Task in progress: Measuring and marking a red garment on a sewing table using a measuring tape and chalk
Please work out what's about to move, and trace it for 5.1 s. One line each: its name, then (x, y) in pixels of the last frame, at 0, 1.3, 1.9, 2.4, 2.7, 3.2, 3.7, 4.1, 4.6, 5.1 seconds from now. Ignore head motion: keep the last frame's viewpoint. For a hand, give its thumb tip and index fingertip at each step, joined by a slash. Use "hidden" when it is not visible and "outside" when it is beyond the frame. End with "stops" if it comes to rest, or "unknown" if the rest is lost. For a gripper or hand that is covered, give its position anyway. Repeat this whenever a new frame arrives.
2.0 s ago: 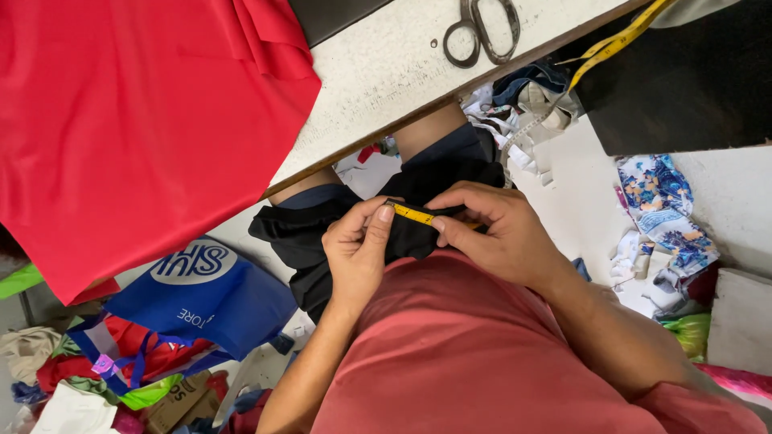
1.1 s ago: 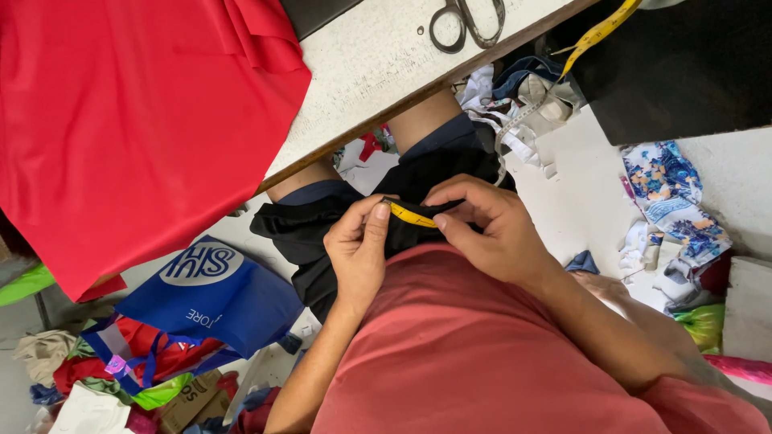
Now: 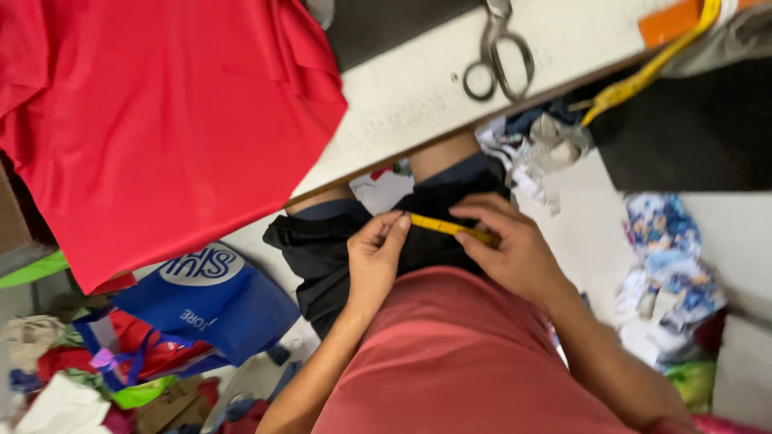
red garment: (163, 108) (163, 108) (163, 108) outside outside outside (123, 120) (182, 126) (178, 148) (138, 142)
yellow measuring tape: (444, 227) (371, 188) (331, 244) outside stops
left hand: (404, 223)/(409, 218) (159, 115)/(130, 60) (221, 286)/(222, 282) (205, 244)/(193, 227) (185, 289)/(174, 276) unknown
right hand: (459, 237)/(450, 212) (355, 192)/(322, 193) (332, 186)/(316, 180) (236, 233)/(224, 233) (154, 288)/(82, 282) (198, 259)/(173, 246) (353, 198)/(355, 203) (458, 238)/(455, 220) outside outside

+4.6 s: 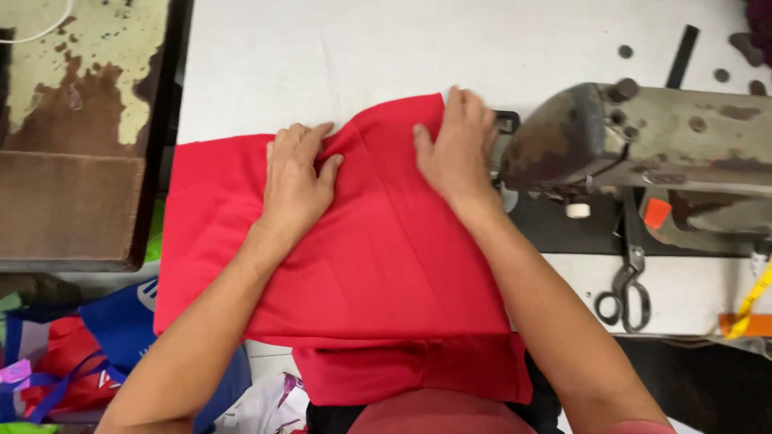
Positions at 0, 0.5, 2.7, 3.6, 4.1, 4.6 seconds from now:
red garment: (344, 247) (344, 244) hidden hidden hidden (315, 260)
left hand: (339, 161)/(332, 130) (342, 153)/(343, 146) unknown
right hand: (418, 132)/(448, 96) (417, 119)/(426, 98) unknown

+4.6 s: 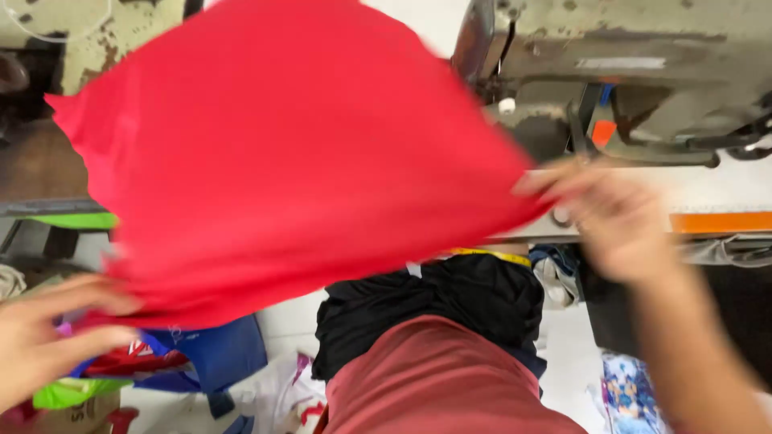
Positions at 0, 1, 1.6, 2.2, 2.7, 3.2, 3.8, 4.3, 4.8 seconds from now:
red garment: (289, 163) hidden (336, 149) (333, 160) (333, 160) (333, 160) (333, 160) (319, 122) (369, 114)
yellow measuring tape: (495, 254) hidden hidden (470, 281) (543, 282) (650, 284) (473, 298) (494, 288) (481, 264)
right hand: (583, 217)/(554, 196) (479, 202)/(466, 200) (495, 225)/(489, 214) (476, 286)/(464, 272) unknown

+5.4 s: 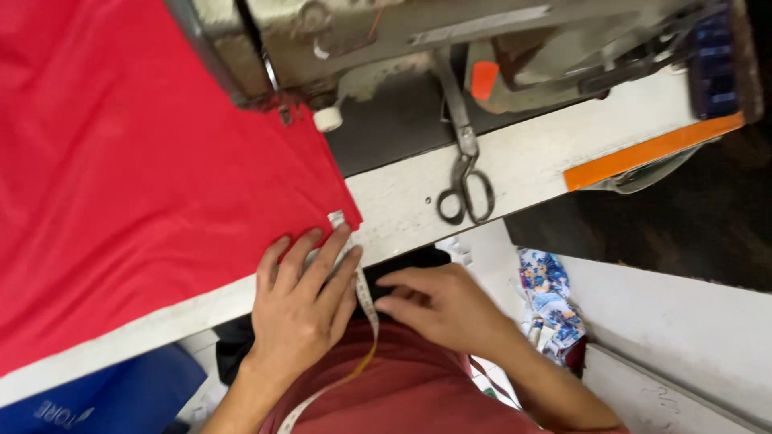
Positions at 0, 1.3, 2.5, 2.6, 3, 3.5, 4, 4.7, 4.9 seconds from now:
yellow measuring tape: (372, 338) (359, 333) (350, 295) (351, 295) (350, 297) (351, 301) (351, 298) (355, 312) (354, 310)
orange tailor's chalk: (484, 80) (392, 301) (366, 198) (352, 191) (345, 201) (362, 186) (379, 181) (397, 157) (402, 156)
left hand: (355, 275)/(359, 249) (321, 264)/(320, 269) (347, 254)/(329, 223) (347, 254)/(329, 230) (346, 254)/(328, 230) (348, 258)/(332, 232) (352, 258)/(332, 230) (356, 266)/(332, 239) (355, 265)/(333, 238)
right hand: (379, 306)/(374, 286) (354, 296)/(349, 304) (361, 208)/(358, 193) (348, 199)/(344, 184) (346, 206)/(341, 191) (365, 193)/(354, 169) (371, 186)/(363, 172) (398, 172)/(398, 120) (402, 175)/(405, 130)

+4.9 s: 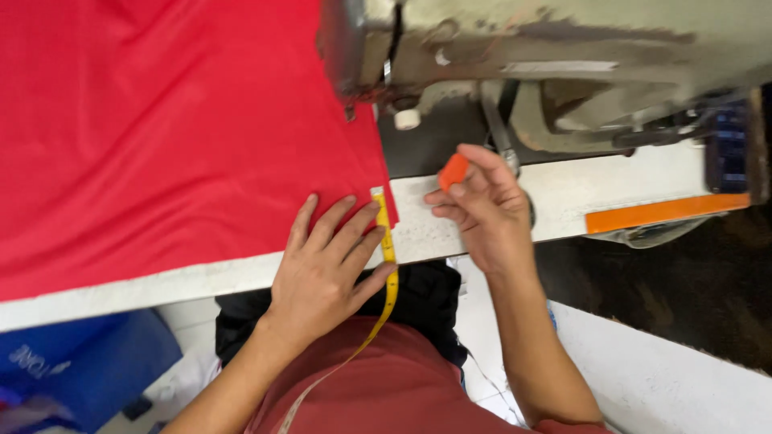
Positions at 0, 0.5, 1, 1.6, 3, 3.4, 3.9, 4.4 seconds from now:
yellow measuring tape: (390, 301) (387, 293) (390, 283) (386, 279) (379, 284) (380, 283) (367, 312) (365, 311)
orange tailor's chalk: (452, 172) (460, 185) (435, 191) (405, 206) (415, 217) (416, 218) (423, 211) (405, 196)
left hand: (397, 260)/(383, 232) (396, 255)/(381, 221) (394, 246)/(380, 217) (393, 246)/(379, 211) (393, 244)/(376, 218) (392, 243)/(378, 214) (392, 264)/(382, 243) (394, 262)/(383, 239)
right hand: (452, 188)/(461, 150) (455, 198)/(449, 178) (431, 203)/(435, 181) (406, 209)/(405, 199) (416, 218)/(411, 217) (418, 218)/(411, 217) (422, 215)/(420, 209) (405, 204)/(403, 191)

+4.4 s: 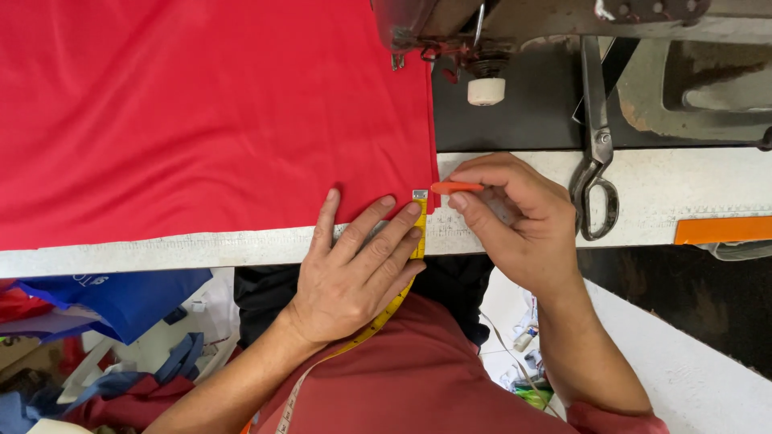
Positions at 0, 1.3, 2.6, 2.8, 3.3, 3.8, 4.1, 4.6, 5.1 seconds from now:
yellow measuring tape: (386, 313) (370, 334) (439, 298) (424, 290) (425, 286) (430, 285) (431, 284) stops
orange tailor's chalk: (455, 187) (419, 193) (460, 250) (458, 249) (455, 247) (456, 247) (456, 246) (460, 246) (463, 244)
left hand: (427, 259)/(418, 232) (431, 257)/(421, 227) (431, 209)/(424, 182) (442, 217)/(426, 180) (429, 208)/(422, 171) (436, 208)/(425, 167) (439, 207)/(425, 167) (442, 212)/(427, 172) (441, 213)/(425, 172)
right hand: (453, 197)/(453, 181) (438, 191)/(419, 186) (460, 252)/(448, 253) (460, 250)/(449, 252) (460, 247)/(449, 250) (459, 247)/(448, 249) (459, 247)/(447, 248) (463, 248)/(452, 247) (467, 247)/(461, 245)

